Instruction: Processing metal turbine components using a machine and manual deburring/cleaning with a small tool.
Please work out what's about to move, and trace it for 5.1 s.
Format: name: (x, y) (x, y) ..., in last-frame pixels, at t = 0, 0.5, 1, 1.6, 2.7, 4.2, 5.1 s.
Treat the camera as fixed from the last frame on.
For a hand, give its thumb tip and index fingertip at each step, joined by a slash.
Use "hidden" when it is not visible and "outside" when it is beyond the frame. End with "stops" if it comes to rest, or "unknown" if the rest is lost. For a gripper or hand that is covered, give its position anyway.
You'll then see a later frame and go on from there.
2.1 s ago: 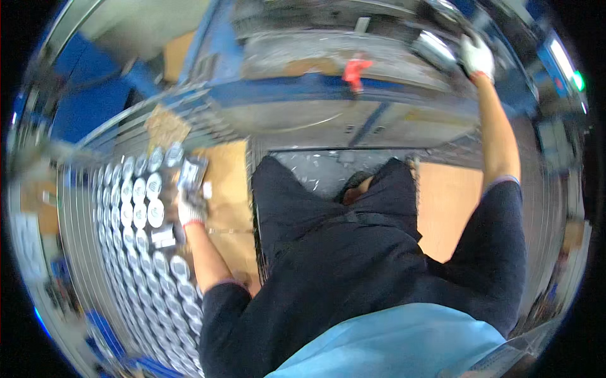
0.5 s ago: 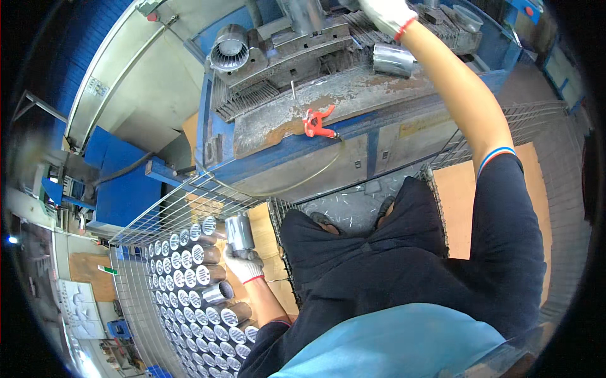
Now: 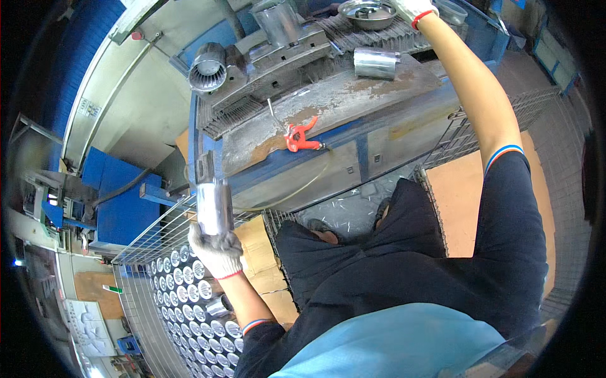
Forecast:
red air blow gun: (300, 138) (300, 138) (300, 138) (296, 133) (467, 236) stops
finned metal cylinder: (215, 208) (239, 131) (240, 123) stops
finned metal cylinder: (376, 64) (376, 64) (370, 60) (457, 159) (479, 241) (474, 238) (473, 239)
left hand: (192, 222)/(205, 216) (215, 133)/(236, 124) (212, 135)/(236, 125) (312, 134)/(306, 141) (461, 244)/(452, 235) stops
right hand: outside (397, 14)/(405, 3) (378, 74)/(377, 49) (446, 184)/(468, 152) (470, 248)/(490, 236) (465, 246)/(486, 230) (464, 247)/(484, 231)

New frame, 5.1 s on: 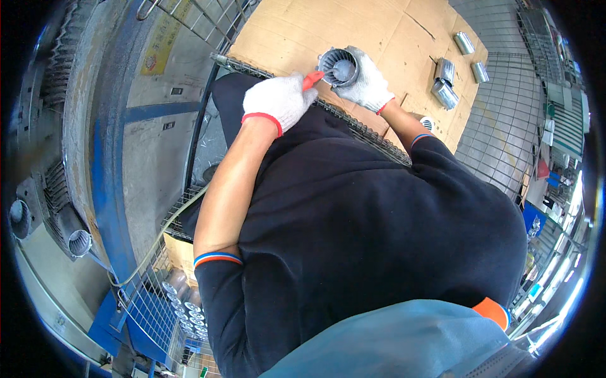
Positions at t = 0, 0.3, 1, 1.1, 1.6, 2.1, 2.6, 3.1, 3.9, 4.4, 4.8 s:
red air blow gun: (311, 80) (314, 83) (252, 68) (214, 75) (141, 151) (114, 202) (87, 185) stops
finned metal cylinder: (339, 68) (338, 67) (393, 67) (429, 76) (435, 140) hidden hidden hidden hidden hidden hidden
finned metal cylinder: (230, 309) (230, 309) (230, 309) (230, 309) (230, 309) (230, 309) (230, 309) (230, 309) (222, 297) (217, 277) (215, 278)
left hand: (315, 92)/(298, 89) (315, 94)/(299, 89) (268, 79)/(248, 68) (231, 82)/(216, 69) (156, 142)/(141, 140) (118, 190)/(114, 190) (112, 190)/(101, 199) (216, 292)/(216, 297) (225, 302)/(216, 303) (225, 276)/(211, 289) (226, 277)/(215, 294)
right hand: (335, 84)/(345, 50) (335, 85)/(347, 49) (397, 71)/(391, 62) (436, 78)/(425, 72) (441, 150)/(444, 139) (442, 102)/(446, 94) (317, 45)/(318, 30) (312, 43)/(313, 39) (308, 66)/(309, 64) stops

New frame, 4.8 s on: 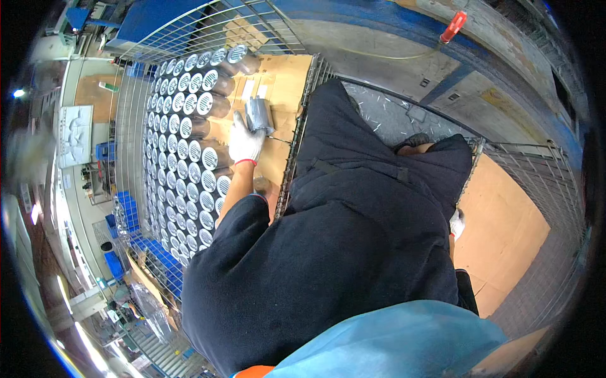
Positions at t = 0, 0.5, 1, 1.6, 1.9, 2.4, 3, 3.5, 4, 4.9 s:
left hand: (261, 128)/(236, 113) (246, 118)/(221, 97) (333, 85)/(317, 54) (327, 90)/(319, 69) (325, 92)/(319, 71) (329, 88)/(325, 72) (313, 85)/(311, 72) (298, 90)/(295, 78) (279, 77)/(273, 67) unknown
right hand: (456, 209)/(456, 209) (469, 205)/(479, 207) (533, 164)/(545, 164) (557, 145)/(564, 141) (561, 147)/(565, 143) stops

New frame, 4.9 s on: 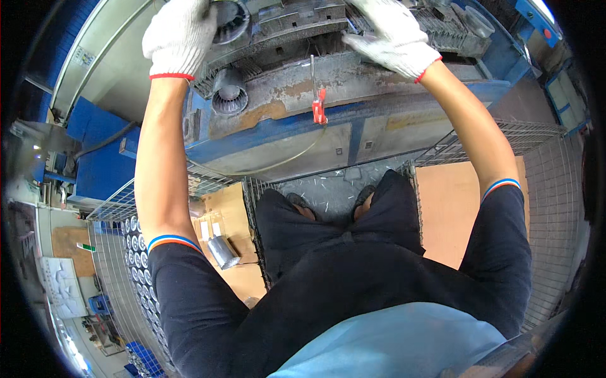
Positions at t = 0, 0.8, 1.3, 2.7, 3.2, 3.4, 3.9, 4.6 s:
finned metal cylinder: (229, 92) (229, 92) (229, 92) (213, 22) (208, 29) stops
finned metal cylinder: (225, 19) (296, 3) (300, 4) outside stops
left hand: (216, 2)/outside (203, 92)/(199, 84) (223, 98)/(214, 87) (195, 26)/(190, 16) (177, 69)/(165, 55) (214, 152)/(201, 134) (248, 246)/(243, 238) (227, 250)/(223, 252)
right hand: (355, 39)/outside outside outside (449, 252)/(454, 249) (440, 251)/(445, 249) (432, 250)/(436, 248) (429, 236)/(432, 233) (428, 232)/(432, 227)

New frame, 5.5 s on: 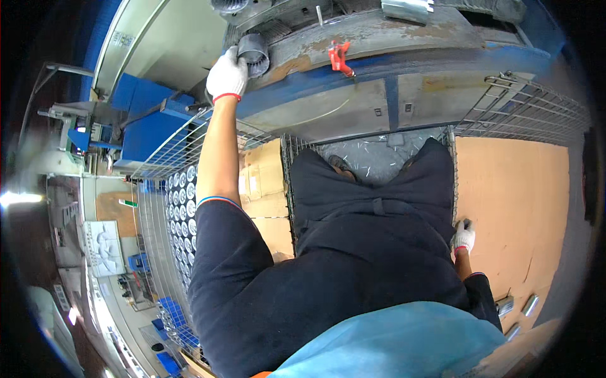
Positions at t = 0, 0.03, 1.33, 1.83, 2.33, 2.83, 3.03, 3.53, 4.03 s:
left hand: (242, 59)/(236, 50) (242, 57)/(236, 49) (279, 165)/(285, 159) (259, 163)/(280, 155) (278, 153)/(294, 149) (287, 143)/(297, 139) (288, 141)/(299, 137) (282, 148)/(294, 143) (275, 161)/(286, 160)
right hand: (462, 221)/(463, 221) (461, 221)/(462, 222) (460, 219)/(464, 220) (458, 211)/(455, 216) (457, 210)/(454, 215) (457, 211)/(452, 217) (456, 211)/(452, 217) (463, 209)/(467, 211) (492, 11)/outside

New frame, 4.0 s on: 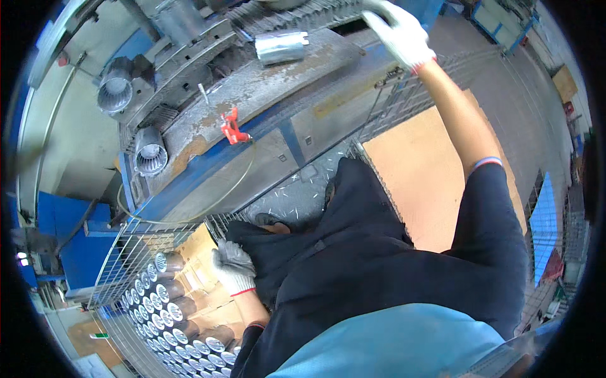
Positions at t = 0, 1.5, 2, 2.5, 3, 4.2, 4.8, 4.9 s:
red air blow gun: (233, 129) (233, 129) (233, 129) (233, 129) (226, 128) (410, 195) (411, 202) (411, 202)
finned metal cylinder: (281, 47) (281, 47) (281, 47) (278, 46) (447, 148) (430, 196) stops
left hand: (212, 249)/(221, 244) (208, 274)/(219, 279) (208, 275)/(215, 271) (203, 234)/(205, 220) (240, 122)/(202, 117) (405, 205)/(394, 198) stops
right hand: (369, 19)/(371, 3) outside outside (296, 61)/(291, 48) (437, 158)/(433, 133) (419, 209)/(440, 190) stops

